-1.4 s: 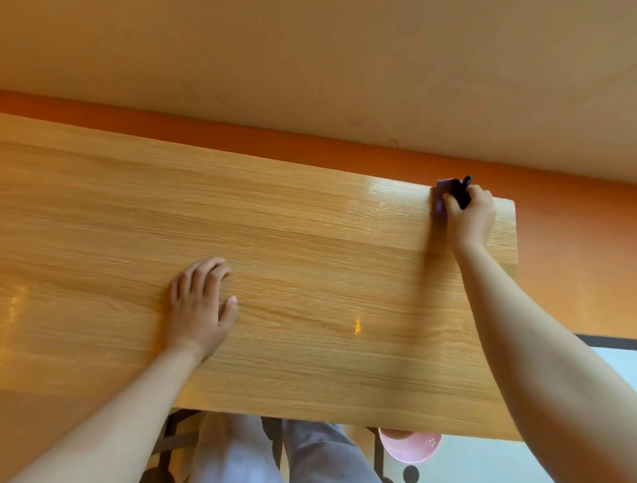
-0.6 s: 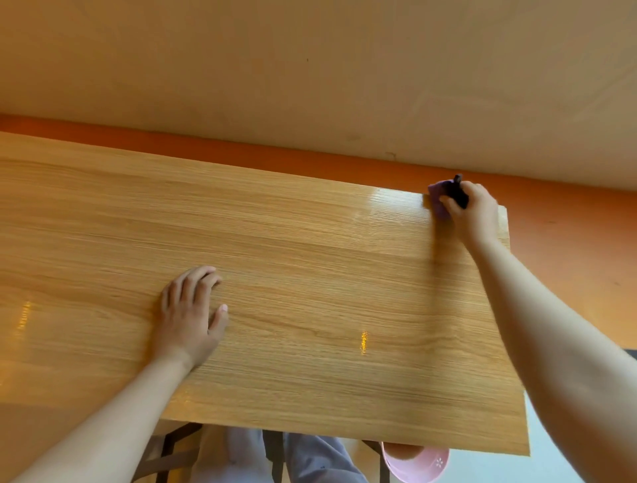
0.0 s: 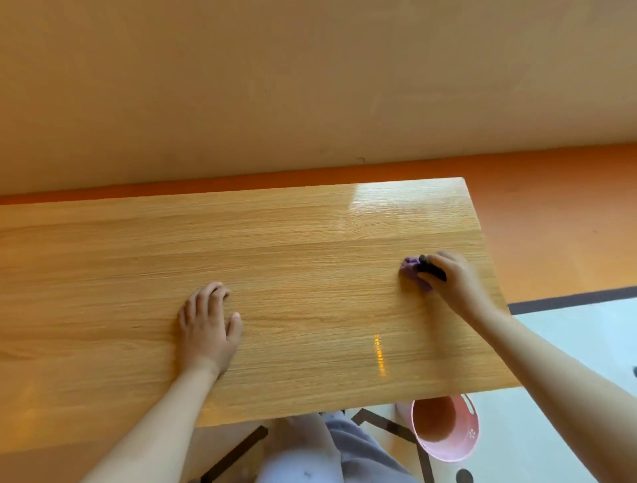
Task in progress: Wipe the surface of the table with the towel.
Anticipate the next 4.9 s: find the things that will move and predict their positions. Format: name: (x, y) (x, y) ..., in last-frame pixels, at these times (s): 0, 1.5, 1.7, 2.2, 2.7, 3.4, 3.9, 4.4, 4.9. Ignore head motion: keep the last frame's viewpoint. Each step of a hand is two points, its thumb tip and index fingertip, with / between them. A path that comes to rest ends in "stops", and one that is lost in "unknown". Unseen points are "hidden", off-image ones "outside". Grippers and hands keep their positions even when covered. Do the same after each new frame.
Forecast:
purple towel with black trim: (420, 271) (528, 376) (535, 373) (479, 342) (456, 320) (472, 340) (530, 352) (489, 281) (427, 265)
left hand: (236, 316)/(226, 298) (408, 372)/(405, 346) (405, 371)/(401, 344) (405, 373)/(401, 344) (407, 373)/(405, 343) (407, 372)/(405, 342) (405, 327)/(402, 305) (389, 290)/(376, 269) (389, 289)/(375, 268)
right hand: (422, 276)/(421, 264) (528, 380)/(537, 383) (535, 371)/(545, 381) (479, 344)/(480, 342) (455, 321)/(462, 323) (470, 345)/(481, 346) (525, 355)/(536, 357) (486, 284)/(494, 283) (423, 271)/(428, 264)

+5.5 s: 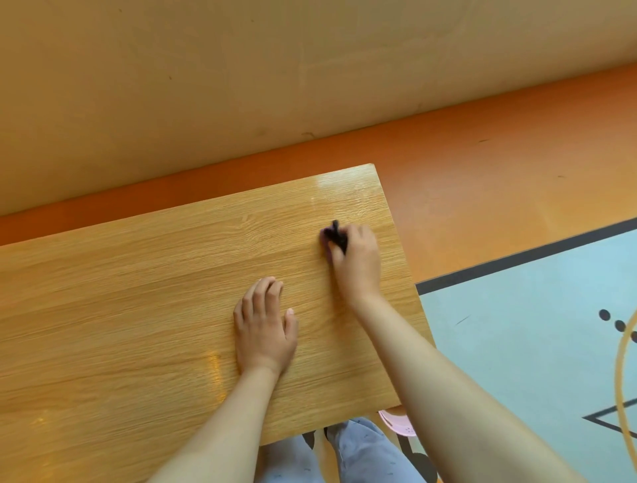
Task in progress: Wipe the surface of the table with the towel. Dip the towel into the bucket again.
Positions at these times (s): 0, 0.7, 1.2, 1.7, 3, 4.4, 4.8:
purple towel with black trim: (333, 237) (301, 205) (363, 168) (366, 169) (353, 398) (214, 434) outside
left hand: (289, 312)/(278, 287) (289, 312)/(278, 287) (288, 311)/(278, 286) (289, 311)/(279, 286) (248, 425)/(256, 432) (127, 433)/(130, 383) outside/(132, 481)
right hand: (332, 240)/(339, 234) (302, 208)/(307, 203) (365, 166)/(369, 165) (368, 170)/(372, 168) (350, 395)/(360, 404) (214, 438)/(215, 418) outside/(134, 472)

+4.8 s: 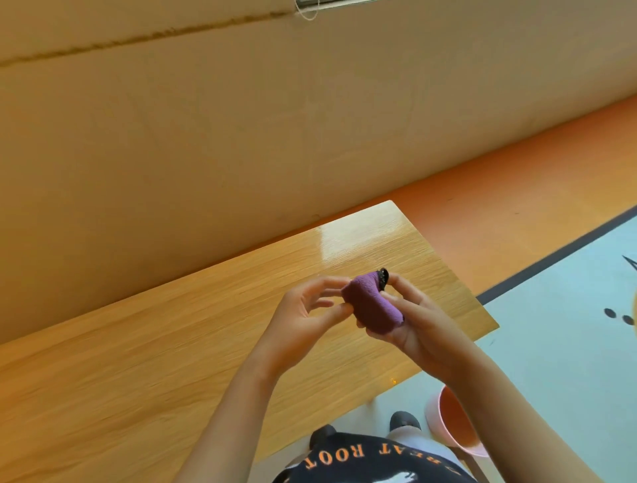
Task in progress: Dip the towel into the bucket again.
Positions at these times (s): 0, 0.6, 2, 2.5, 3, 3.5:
purple towel with black trim: (371, 301) (359, 301) (569, 386) (495, 418) (444, 407) (435, 408)
left hand: (354, 304)/(360, 284) (330, 294)/(334, 282) (533, 346)/(538, 348) (483, 420)/(475, 407) (429, 411)/(428, 397) (427, 416)/(431, 410)
right hand: (377, 295)/(359, 280) (390, 282)/(382, 274) (596, 396)/(581, 361) (512, 428)/(506, 414) (458, 417)/(459, 405) (444, 412)/(446, 410)

